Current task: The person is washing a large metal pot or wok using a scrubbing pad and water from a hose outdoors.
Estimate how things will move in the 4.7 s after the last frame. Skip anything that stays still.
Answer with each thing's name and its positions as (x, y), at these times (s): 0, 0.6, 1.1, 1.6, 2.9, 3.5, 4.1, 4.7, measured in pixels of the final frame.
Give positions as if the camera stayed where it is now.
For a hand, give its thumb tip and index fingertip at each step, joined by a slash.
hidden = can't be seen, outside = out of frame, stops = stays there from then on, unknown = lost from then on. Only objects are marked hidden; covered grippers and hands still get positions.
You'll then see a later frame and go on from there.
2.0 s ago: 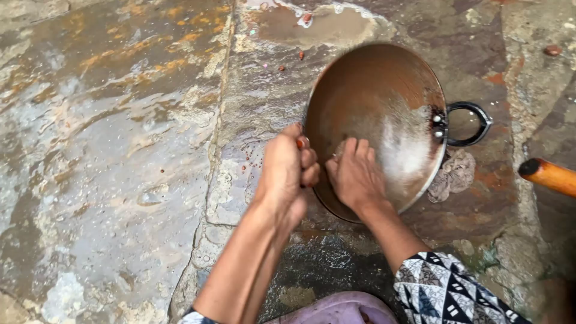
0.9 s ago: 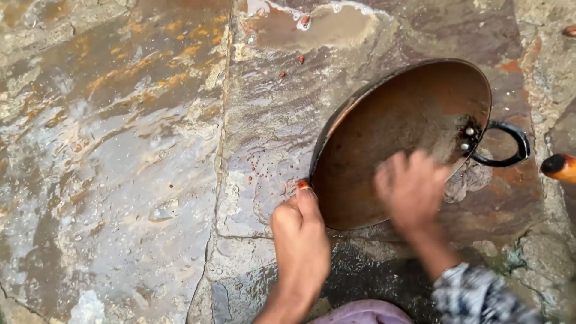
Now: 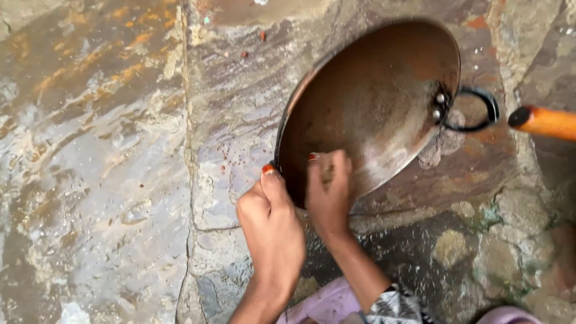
metal wok with two black handles: (369, 113) (369, 119) (373, 115) (360, 118) (360, 125) (361, 127) (348, 129) (347, 134)
left hand: (267, 171)/(285, 206) (265, 174)/(282, 212) (269, 168)/(283, 210) (254, 177)/(274, 216) (259, 168)/(278, 210) (270, 167)/(289, 209) (254, 172)/(274, 207) (254, 176)/(275, 210)
right hand: (310, 164)/(318, 165) (306, 166)/(319, 167) (367, 157)/(377, 158) (353, 163)/(369, 161) (353, 157)/(365, 155) (344, 139)/(353, 141) (336, 134)/(344, 136) (324, 140)/(330, 148)

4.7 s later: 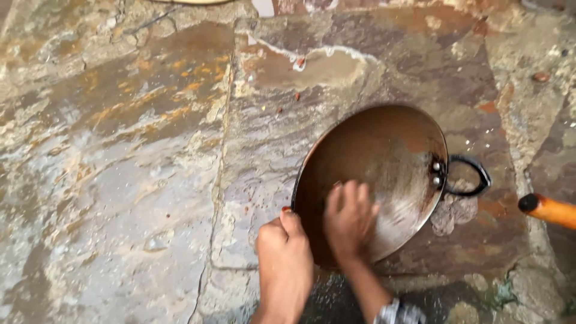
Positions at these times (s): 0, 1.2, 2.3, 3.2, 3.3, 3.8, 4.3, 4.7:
metal wok with two black handles: (371, 185) (369, 185) (369, 189) (368, 200) (366, 197) (366, 183) (351, 165) (355, 160)
left hand: (287, 211)/(300, 244) (273, 213)/(290, 250) (274, 220)/(289, 247) (271, 234)/(283, 265) (269, 234)/(280, 265) (274, 227)/(288, 255) (261, 219)/(275, 245) (266, 219)/(283, 245)
right hand: (344, 187)/(349, 195) (332, 199)/(341, 205) (323, 190)/(319, 198) (324, 208)/(321, 210) (330, 212)/(329, 218) (318, 200)/(316, 205) (326, 199)/(324, 206) (321, 195)/(319, 207)

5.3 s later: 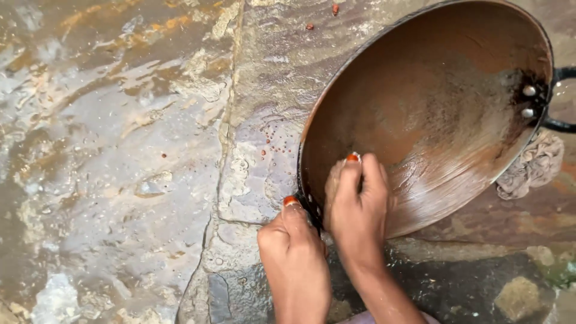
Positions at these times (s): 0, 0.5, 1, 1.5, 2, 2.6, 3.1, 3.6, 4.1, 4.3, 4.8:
metal wok with two black handles: (425, 121) (431, 118) (431, 118) (434, 120) (433, 126) (438, 122) (430, 124) (450, 124) (470, 133) (478, 130) (429, 133)
small brown scrubber: hidden hidden (371, 187) (373, 190) (356, 183) (393, 200) (341, 184) (474, 154) (483, 161) (415, 192) (436, 137)
left hand: (291, 203)/(312, 239) (300, 207)/(316, 246) (295, 210)/(313, 246) (296, 211)/(316, 249) (294, 214)/(316, 251) (297, 208)/(313, 248) (291, 208)/(309, 246) (315, 185)/(336, 237) (335, 184)/(358, 231) (339, 185)/(358, 232) (307, 188)/(335, 226)
right hand: (354, 165)/(347, 180) (360, 165)/(350, 176) (363, 175)/(360, 186) (365, 178)/(365, 193) (350, 171)/(352, 185) (383, 185)/(390, 194) (345, 173)/(350, 184) (452, 160)/(487, 148) (454, 166)/(487, 161) (399, 180)/(418, 190) (418, 127)/(445, 133)

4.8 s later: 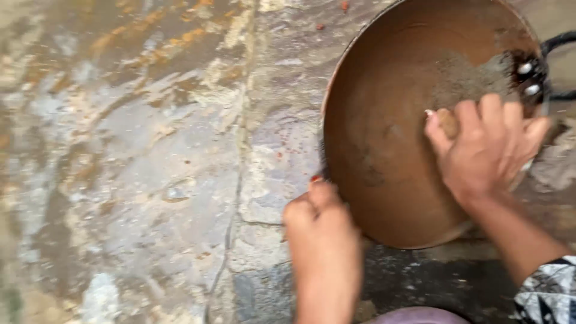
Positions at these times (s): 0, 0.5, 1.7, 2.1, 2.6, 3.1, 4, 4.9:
metal wok with two black handles: (435, 119) (422, 120) (410, 124) (416, 123) (418, 120) (449, 103) (459, 108) (467, 110)
small brown scrubber: (448, 125) (428, 107) hidden (415, 102) (432, 122) (400, 158) (378, 175) (429, 136)
left hand: (319, 178)/(347, 213) (297, 179)/(321, 198) (281, 193)/(295, 211) (290, 185)/(306, 204) (302, 146)/(305, 175) (320, 168)/(280, 157) (348, 197)/(346, 177) (370, 190)/(364, 192)
right hand: (429, 116)/(457, 120) (422, 101)/(441, 105) (354, 139)/(375, 145) (397, 102)/(424, 105) (411, 128)/(437, 113) (386, 154)/(408, 152) (364, 157)/(383, 152) (434, 111)/(430, 113)

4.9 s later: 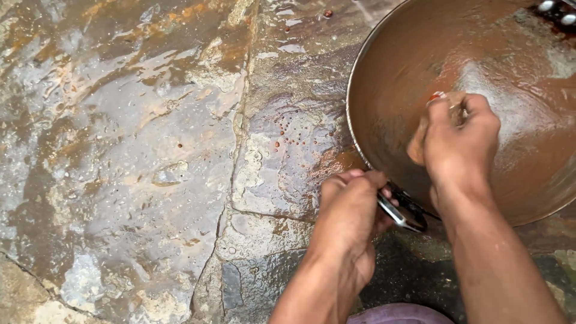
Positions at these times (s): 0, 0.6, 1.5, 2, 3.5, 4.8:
metal wok with two black handles: (477, 101) (474, 104) (542, 126) (514, 126) (486, 114) (516, 131)
small brown scrubber: (436, 126) (397, 131) (537, 154) (433, 165) hidden hidden
left hand: (379, 174)/(371, 176) (355, 126)/(374, 144) (388, 142)/(403, 191) (358, 122)/(377, 147) (326, 64)/(332, 66) (366, 142)/(398, 181)
right hand: (444, 101)/(439, 104) (386, 129)/(393, 138) (526, 149)/(545, 144) (429, 159)/(438, 152) (443, 88)/(420, 92) (418, 174)/(429, 173)

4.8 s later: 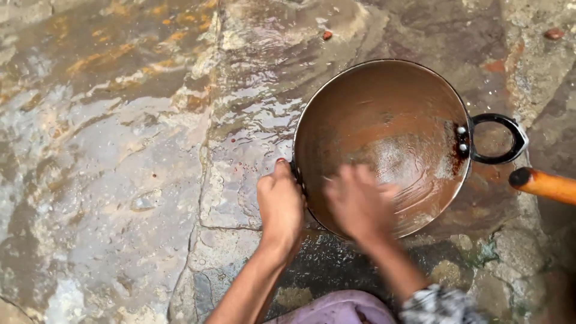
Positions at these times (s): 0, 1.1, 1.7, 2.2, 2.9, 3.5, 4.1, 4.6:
metal wok with two black handles: (383, 150) (423, 160) (370, 147) (380, 150) (379, 151) (384, 152) (386, 151) (399, 154)
small brown scrubber: hidden (360, 192) (386, 167) hidden hidden (348, 196) (374, 180) (377, 179)
left hand: (279, 163)/(302, 191) (320, 184)/(334, 216) (264, 175)/(282, 213) (283, 176)/(296, 212) (289, 164)/(299, 206) (298, 164)/(303, 192) (302, 173)/(316, 208) (311, 167)/(312, 202)
right hand: (332, 183)/(344, 181) (350, 186)/(355, 196) (379, 166)/(393, 161) (356, 192)/(367, 193) (361, 185)/(377, 184) (340, 186)/(350, 192) (360, 178)/(378, 171) (374, 185)/(388, 182)

